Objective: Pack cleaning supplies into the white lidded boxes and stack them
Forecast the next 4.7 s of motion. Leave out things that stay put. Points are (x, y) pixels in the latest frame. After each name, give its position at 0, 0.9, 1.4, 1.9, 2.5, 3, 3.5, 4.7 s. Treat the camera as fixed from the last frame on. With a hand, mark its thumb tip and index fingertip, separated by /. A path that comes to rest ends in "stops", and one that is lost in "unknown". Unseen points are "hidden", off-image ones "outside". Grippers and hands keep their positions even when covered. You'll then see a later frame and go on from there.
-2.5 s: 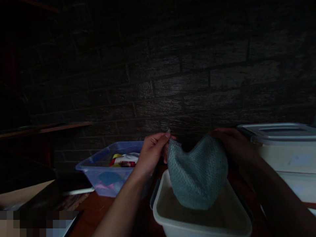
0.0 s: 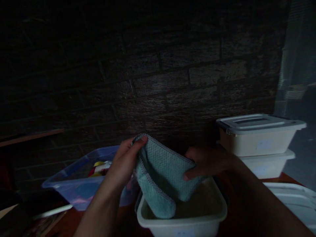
green cleaning cloth: (165, 174) (173, 159) (180, 152) (175, 148) (180, 151) (176, 158) (173, 150) (174, 151)
left hand: (144, 137)/(144, 142) (140, 133)/(143, 136) (143, 136)/(148, 136) (137, 133)/(138, 133) (140, 133)/(141, 139) (134, 132)/(138, 137) (137, 132)/(137, 133) (138, 134)/(141, 136)
right hand: (187, 182)/(191, 175) (202, 120)/(202, 122) (207, 117)/(210, 119) (206, 117)/(208, 118) (209, 115)/(211, 119) (194, 124)/(196, 132) (201, 117)/(199, 125) (206, 119)/(206, 124)

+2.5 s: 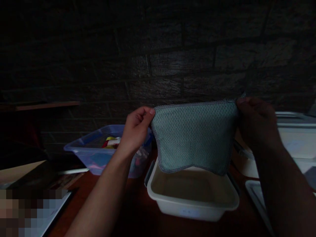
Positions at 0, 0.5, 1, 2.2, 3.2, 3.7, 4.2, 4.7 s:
green cleaning cloth: (196, 136) (190, 143) (187, 135) (188, 136) (164, 138) (170, 140) (188, 142) (188, 122)
left hand: (156, 111)/(156, 118) (150, 110)/(153, 116) (151, 111)/(151, 112) (153, 113)/(155, 116) (156, 111)/(156, 113) (157, 113)/(155, 109) (164, 121)/(166, 114) (162, 120)/(158, 109)
right hand: (237, 101)/(238, 107) (216, 110)/(216, 120) (226, 103)/(221, 113) (230, 107)/(227, 113) (199, 144)/(189, 130) (195, 131)/(185, 138) (202, 124)/(198, 127) (223, 113)/(219, 110)

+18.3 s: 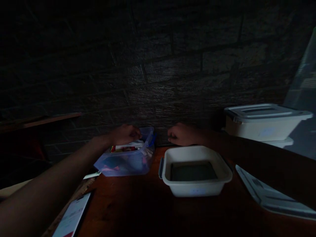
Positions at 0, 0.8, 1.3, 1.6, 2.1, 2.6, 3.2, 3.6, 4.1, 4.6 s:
pair of white disposable gloves: (133, 144) (133, 144) (133, 144) (133, 147) (137, 143) (138, 147) (138, 121) (168, 124) (185, 135) (189, 140)
left hand: (138, 137)/(140, 139) (117, 144)/(119, 143) (121, 148)/(122, 144) (127, 154)/(132, 144) (135, 143)/(135, 140) (142, 143)/(142, 139) (138, 119)/(138, 119) (168, 116)/(166, 119) (171, 118)/(171, 122) (179, 131)/(182, 130)
right hand: (169, 140)/(171, 141) (136, 143)/(136, 143) (136, 142)/(137, 143) (137, 143)/(138, 143) (142, 139)/(142, 140) (142, 139)/(143, 139) (145, 129)/(150, 107) (159, 126)/(156, 119) (185, 136)/(183, 138) unknown

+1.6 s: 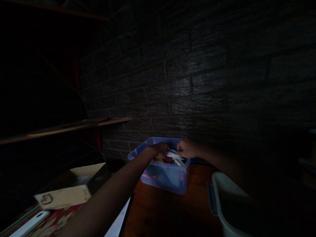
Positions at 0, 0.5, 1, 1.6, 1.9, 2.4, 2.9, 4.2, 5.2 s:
pair of white disposable gloves: (174, 157) (177, 153) (178, 157) (193, 132) (246, 143) (258, 160) (270, 169) (267, 182) (266, 173)
left hand: (167, 162)/(170, 153) (174, 152)/(173, 148) (181, 153)/(180, 149) (191, 130)/(187, 129) (247, 134)/(239, 135) (229, 133)/(228, 138) (246, 152)/(247, 152) (259, 160)/(254, 165) (246, 151)/(243, 158)
right hand: (178, 153)/(179, 153) (185, 150)/(184, 151) (185, 151)/(185, 150) (197, 141)/(200, 117) (224, 143)/(215, 132) (258, 162)/(248, 162) unknown

